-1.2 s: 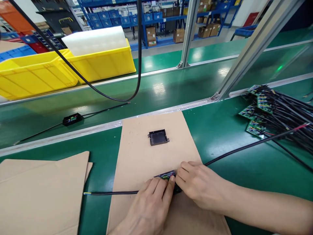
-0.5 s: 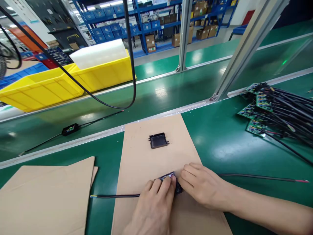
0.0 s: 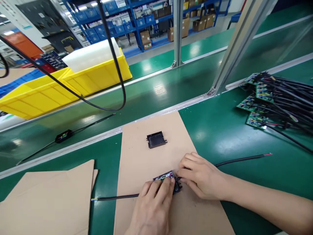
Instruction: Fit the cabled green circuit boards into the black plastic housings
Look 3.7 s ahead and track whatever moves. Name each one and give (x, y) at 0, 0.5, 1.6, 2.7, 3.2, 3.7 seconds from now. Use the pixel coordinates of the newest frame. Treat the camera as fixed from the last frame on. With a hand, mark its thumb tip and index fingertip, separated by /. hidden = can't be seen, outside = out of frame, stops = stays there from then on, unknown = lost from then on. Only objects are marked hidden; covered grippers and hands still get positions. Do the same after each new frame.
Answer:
strip of green circuit boards with black cables: hidden hidden hidden (275, 76) outside hidden
left hand: (164, 202)/(175, 182) (149, 196)/(158, 177) (117, 167)/(123, 168) unknown
right hand: (185, 178)/(183, 181) (185, 178)/(183, 183) (191, 161)/(185, 164) (277, 79)/(285, 73) (290, 94)/(287, 92) unknown

